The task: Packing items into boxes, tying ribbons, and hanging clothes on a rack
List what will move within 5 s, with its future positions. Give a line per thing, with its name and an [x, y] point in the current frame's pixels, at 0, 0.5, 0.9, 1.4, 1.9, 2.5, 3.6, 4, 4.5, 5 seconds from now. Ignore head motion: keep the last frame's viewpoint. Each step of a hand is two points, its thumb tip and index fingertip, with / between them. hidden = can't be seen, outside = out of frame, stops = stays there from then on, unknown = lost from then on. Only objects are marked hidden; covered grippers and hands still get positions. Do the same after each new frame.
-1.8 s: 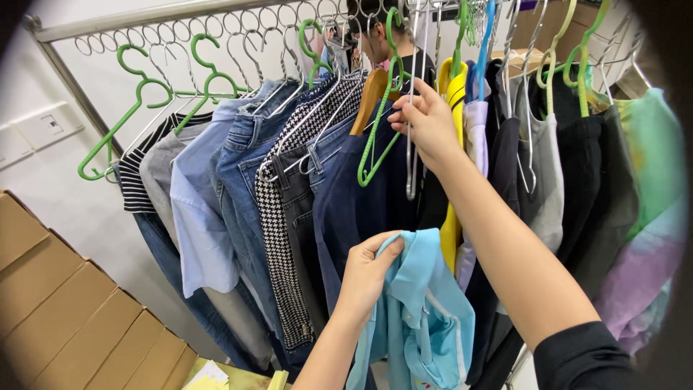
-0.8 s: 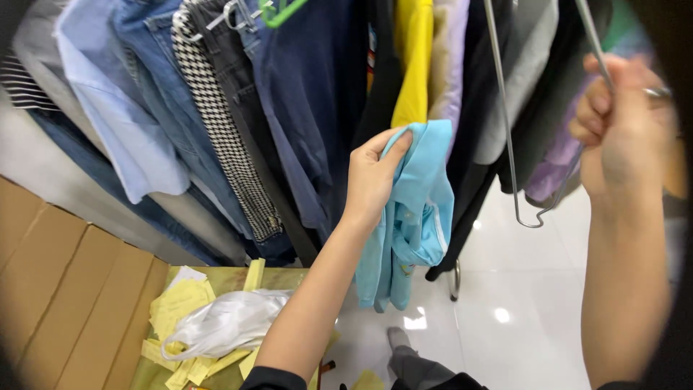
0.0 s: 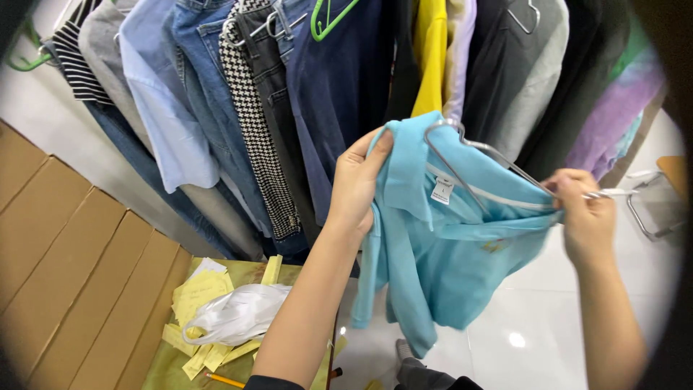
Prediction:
light blue polo shirt: [449, 233] [499, 238] [520, 266] [476, 265] [472, 259] [463, 255] [370, 77] [369, 12] [303, 159] hidden
silver wire hanger: [525, 184] [578, 198] [532, 204] [477, 196] [432, 175] [425, 161] outside hidden hidden hidden
left hand: [391, 134]/[399, 125] [429, 187]/[435, 177] [446, 211]/[448, 207] [391, 180]/[401, 184] [364, 171]/[366, 168] [362, 147]/[370, 130] [353, 113]/[346, 93] [380, 140]/[375, 128] [312, 314]/[307, 301] outside
right hand: [564, 178]/[557, 207] [599, 167]/[594, 201] [521, 181]/[534, 201] [622, 235]/[589, 259] [688, 206]/[654, 210] [577, 305]/[501, 267] [349, 10]/outside [341, 90]/[355, 36] [292, 322]/[278, 321] outside

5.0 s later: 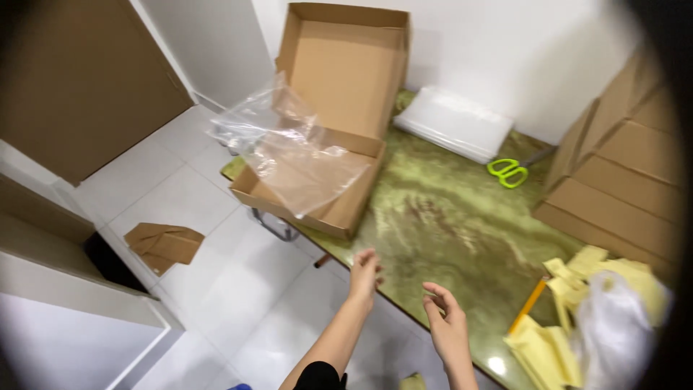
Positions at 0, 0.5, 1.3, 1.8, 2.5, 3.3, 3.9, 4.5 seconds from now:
clear plastic zip bag: [287, 152] [287, 150] [268, 182] [333, 208] [330, 218] [332, 231] [326, 240] [342, 236]
left hand: [376, 258]/[374, 251] [300, 207]/[302, 215] [274, 214]/[288, 221] [226, 210]/[243, 217] [220, 227]/[230, 227] [241, 236]/[245, 236] [232, 206]/[234, 203] [250, 227]/[255, 222]
right hand: [427, 299]/[423, 287] [313, 274]/[313, 262] [303, 226]/[302, 216] [386, 271]/[384, 264] [404, 284]/[404, 281] [409, 258]/[409, 252] [391, 244]/[390, 241] [399, 228]/[393, 240]

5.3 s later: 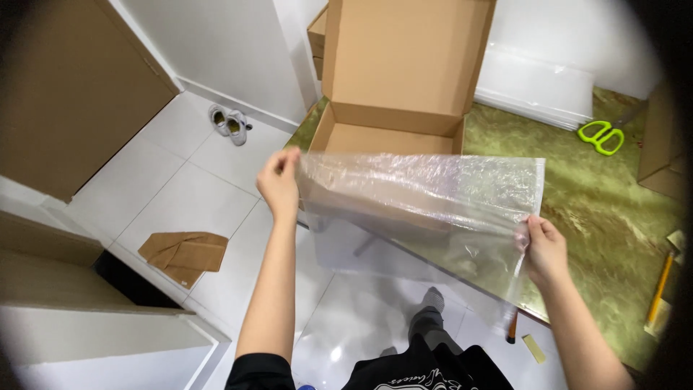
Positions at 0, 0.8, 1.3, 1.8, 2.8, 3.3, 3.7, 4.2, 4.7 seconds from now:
clear plastic zip bag: [428, 217] [435, 188] [431, 185] [431, 184] [422, 186] [414, 208] [428, 212] [440, 208] [436, 213]
left hand: [294, 154]/[297, 152] [419, 280]/[403, 278] [425, 291]/[425, 313] [422, 286]/[421, 305] [410, 282]/[410, 293] [346, 280]/[337, 297] [352, 280]/[353, 295] [370, 242]/[356, 234] [371, 228]/[371, 226]
right hand: [531, 218]/[522, 223] [476, 264]/[471, 260] [429, 285]/[433, 312] [425, 288]/[428, 310] [435, 271]/[433, 290] [506, 275]/[500, 289] [532, 277]/[526, 281] [531, 269]/[536, 267] [511, 217]/[516, 210]

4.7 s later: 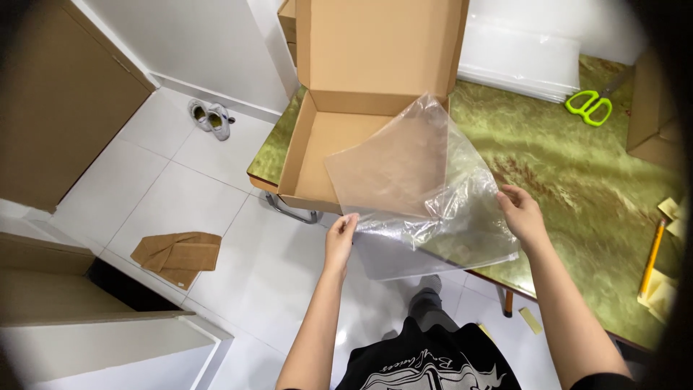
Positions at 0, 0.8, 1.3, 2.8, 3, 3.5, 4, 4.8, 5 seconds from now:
clear plastic zip bag: [422, 195] [447, 199] [469, 218] [558, 125] [595, 73] [537, 82] [528, 65] stops
left hand: [357, 215]/[358, 213] [346, 203]/[356, 205] [428, 183]/[435, 150] [611, 5]/outside [543, 7]/outside [443, 104]/[447, 93] [428, 154]/[421, 132] [339, 159]/[338, 151] [302, 166]/[291, 137]
right hand: [497, 194]/[503, 186] [556, 193]/[550, 193] [591, 191]/[625, 181] [608, 124]/[587, 122] [660, 55]/[664, 51] [545, 84]/[535, 88] [497, 60]/[488, 71] [466, 20]/[483, 14] [473, 36]/[464, 39]

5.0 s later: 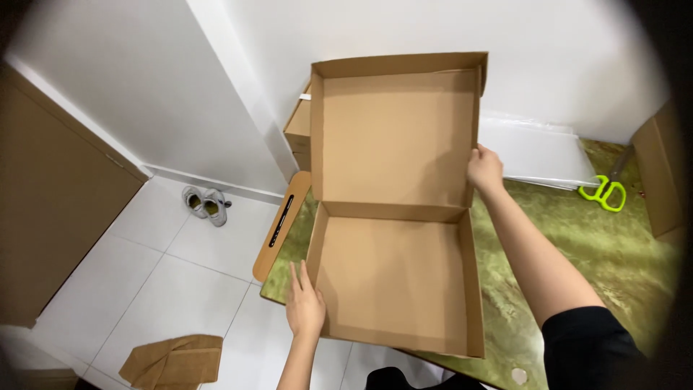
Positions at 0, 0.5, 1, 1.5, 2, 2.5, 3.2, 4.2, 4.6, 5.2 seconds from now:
plain brown cardboard mailer box: [394, 209] [389, 214] [402, 244] [394, 277] [381, 270] [383, 266] [391, 286] [389, 259] [392, 255] [406, 289]
left hand: [315, 291]/[301, 262] [299, 289]/[298, 270] [303, 281]/[302, 264] [305, 281]/[309, 280] [289, 293]/[302, 284] [300, 294]/[298, 280] [217, 258]/[251, 227] [254, 251]/[259, 222] [277, 260]/[260, 227] [295, 289]/[304, 269]
right hand: [476, 150]/[466, 149] [478, 185]/[473, 192] [477, 232]/[482, 221] [496, 305]/[534, 256] [489, 335]/[491, 300] [482, 330]/[494, 302] [556, 316]/[541, 288] [525, 285]/[528, 252] [510, 289]/[527, 257] [517, 332]/[552, 314]

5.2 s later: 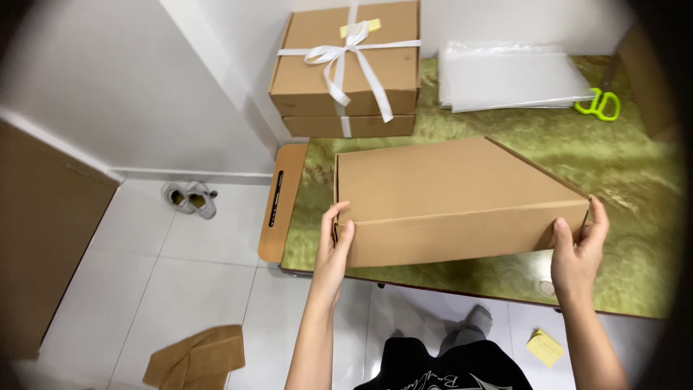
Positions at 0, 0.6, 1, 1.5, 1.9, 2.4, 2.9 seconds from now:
plain brown cardboard mailer box: [455, 204] outside outside hidden hidden outside outside
left hand: [350, 223]/[350, 205] [525, 164]/[498, 146] outside outside outside outside unknown
right hand: [562, 223]/[593, 199] outside outside outside outside outside outside

